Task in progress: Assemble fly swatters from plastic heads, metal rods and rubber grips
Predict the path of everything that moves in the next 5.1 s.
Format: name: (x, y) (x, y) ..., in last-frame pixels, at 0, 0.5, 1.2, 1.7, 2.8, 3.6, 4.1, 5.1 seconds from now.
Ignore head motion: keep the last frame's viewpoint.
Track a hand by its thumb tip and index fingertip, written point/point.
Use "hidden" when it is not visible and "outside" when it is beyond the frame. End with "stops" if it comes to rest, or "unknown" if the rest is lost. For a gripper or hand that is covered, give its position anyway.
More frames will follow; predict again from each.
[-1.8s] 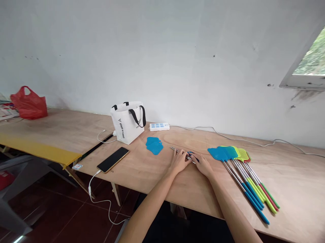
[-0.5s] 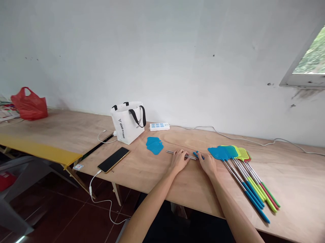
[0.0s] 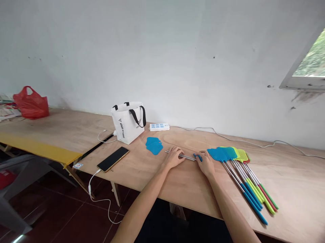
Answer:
blue plastic swatter head: (155, 146) (155, 146) (155, 146) (155, 146) (153, 145) (152, 147) (151, 150) (148, 155)
blue plastic swatter head: (153, 142) (153, 142) (153, 142) (153, 142) (152, 143) (152, 146) (150, 148) (146, 155)
left hand: (185, 158)/(185, 156) (183, 157)/(180, 155) (184, 157)/(180, 156) (172, 147)/(173, 148) (160, 147)/(158, 144) (159, 147)/(159, 146) (159, 148)/(162, 146) (161, 149)/(162, 151)

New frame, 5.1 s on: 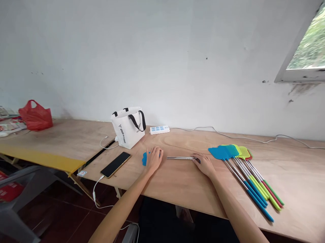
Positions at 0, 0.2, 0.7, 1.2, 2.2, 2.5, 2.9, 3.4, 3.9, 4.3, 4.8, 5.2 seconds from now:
blue rubber grip: hidden hidden (203, 158) (205, 157) (203, 158) (204, 159) (202, 160) (200, 162) (199, 163) (199, 164) (198, 164) (196, 165)
left hand: (163, 151)/(163, 153) (181, 157)/(183, 157) (184, 158)/(182, 158) (187, 160)/(180, 160) (186, 159)/(182, 160) (185, 159)/(181, 159) (185, 159)/(181, 159) (187, 161)/(182, 161) (187, 162)/(183, 163) stops
right hand: (194, 159)/(191, 157) (194, 159)/(191, 156) (199, 158)/(198, 152) (202, 158)/(202, 157) (201, 160)/(200, 157) (200, 160)/(198, 156) (199, 159)/(197, 157) (197, 161)/(194, 159) (196, 163)/(194, 163) (196, 163)/(193, 163) (196, 163)/(193, 163) (193, 164)/(191, 163)

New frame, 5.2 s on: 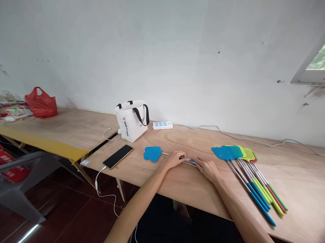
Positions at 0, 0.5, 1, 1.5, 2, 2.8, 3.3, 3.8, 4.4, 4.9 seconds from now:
blue rubber grip: (198, 163) (192, 161) (193, 159) (195, 157) (193, 157) (193, 157) (193, 157) (193, 158) (193, 158) (194, 155)
blue rubber grip: hidden hidden (196, 162) (201, 160) (203, 162) (203, 162) (200, 165) (203, 162) (201, 162) (199, 162)
left hand: (189, 159)/(185, 160) (193, 163)/(188, 162) (190, 159)/(187, 158) (193, 171)/(188, 164) (190, 158)/(186, 158) (190, 159)/(186, 159) (192, 164)/(187, 163) (189, 159)/(188, 158) (191, 163)/(190, 162) (189, 160)/(188, 159)
right hand: (194, 162)/(192, 161) (192, 162)/(190, 163) (192, 161)/(190, 158) (199, 158)/(200, 160) (199, 160)/(199, 161) (198, 160)/(198, 160) (195, 164)/(194, 164) (198, 159)/(198, 161) (196, 160)/(196, 162) (196, 161)/(195, 159)

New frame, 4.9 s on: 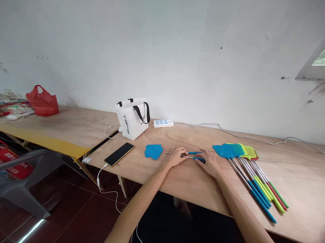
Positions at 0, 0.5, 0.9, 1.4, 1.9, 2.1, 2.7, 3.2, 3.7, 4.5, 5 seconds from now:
blue plastic swatter head: (154, 151) (154, 151) (154, 151) (154, 151) (154, 151) (159, 151) (161, 153) (160, 151) (181, 162) stops
silver metal rod: (178, 153) (179, 150) (183, 150) (186, 153) (189, 153) (187, 157) stops
silver metal rod: (182, 156) (182, 154) (183, 153) (185, 156) (189, 156) (188, 157) (189, 159) (198, 164) (209, 175) stops
blue rubber grip: (195, 153) (196, 154) (201, 155) (207, 157) (211, 159) (207, 160) stops
blue rubber grip: (200, 160) (202, 158) (203, 158) (201, 160) (207, 163) (209, 161) (209, 164) (218, 175) (232, 188) (235, 188) (235, 188)
left hand: (190, 157)/(188, 157) (184, 151)/(183, 153) (180, 150)/(181, 150) (187, 154)/(186, 155) (162, 155)/(161, 148) (163, 155)/(165, 150) (162, 154)/(158, 147) (162, 152)/(159, 142) (183, 158)/(181, 160) stops
right hand: (197, 159)/(196, 157) (200, 158)/(198, 157) (201, 158)/(200, 157) (194, 159)/(192, 159) (195, 158)/(192, 157) (194, 157)/(192, 158) (194, 160)/(193, 163) (201, 167)/(191, 159) (206, 176)/(195, 168) (203, 171)/(198, 170) (203, 171)/(199, 171)

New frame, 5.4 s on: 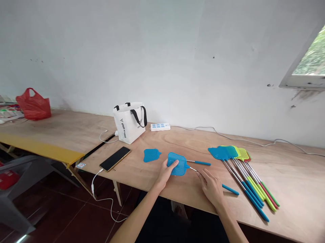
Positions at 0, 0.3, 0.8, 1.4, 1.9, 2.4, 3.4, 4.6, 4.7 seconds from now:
blue plastic swatter head: (177, 165) (177, 165) (180, 166) (181, 167) (184, 169) (184, 169) (182, 165) (171, 166) (172, 164)
silver metal rod: (206, 176) (206, 177) (207, 179) (207, 179) (209, 181) (209, 181) (206, 177) (197, 175) (199, 175)
blue rubber grip: (231, 190) (231, 190) (232, 189) (233, 191) (236, 193) (237, 193) (230, 187) (220, 182) (221, 184)

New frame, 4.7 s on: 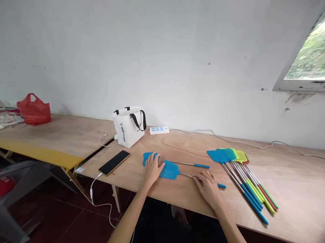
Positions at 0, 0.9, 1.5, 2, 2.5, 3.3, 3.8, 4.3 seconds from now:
blue plastic swatter head: (150, 159) (150, 161) (153, 155) (175, 162) (179, 167) stops
silver metal rod: (182, 163) (184, 165) (199, 161) (205, 180) (205, 181) (207, 180) stops
blue rubber grip: (202, 166) (204, 167) (219, 172) (229, 195) (230, 195) (232, 195) stops
left hand: (163, 162)/(161, 156) (157, 162)/(147, 156) (155, 158)/(148, 148) (176, 161)/(175, 170) (181, 167)/(176, 173) (180, 166)/(174, 174) (179, 166)/(174, 174) (181, 169)/(175, 176)
right hand: (195, 177)/(194, 179) (186, 164)/(185, 166) (196, 161)/(192, 157) (198, 178)/(192, 172) (197, 178)/(192, 173) (202, 178)/(195, 172) (202, 177)/(195, 173) (200, 179)/(195, 177)

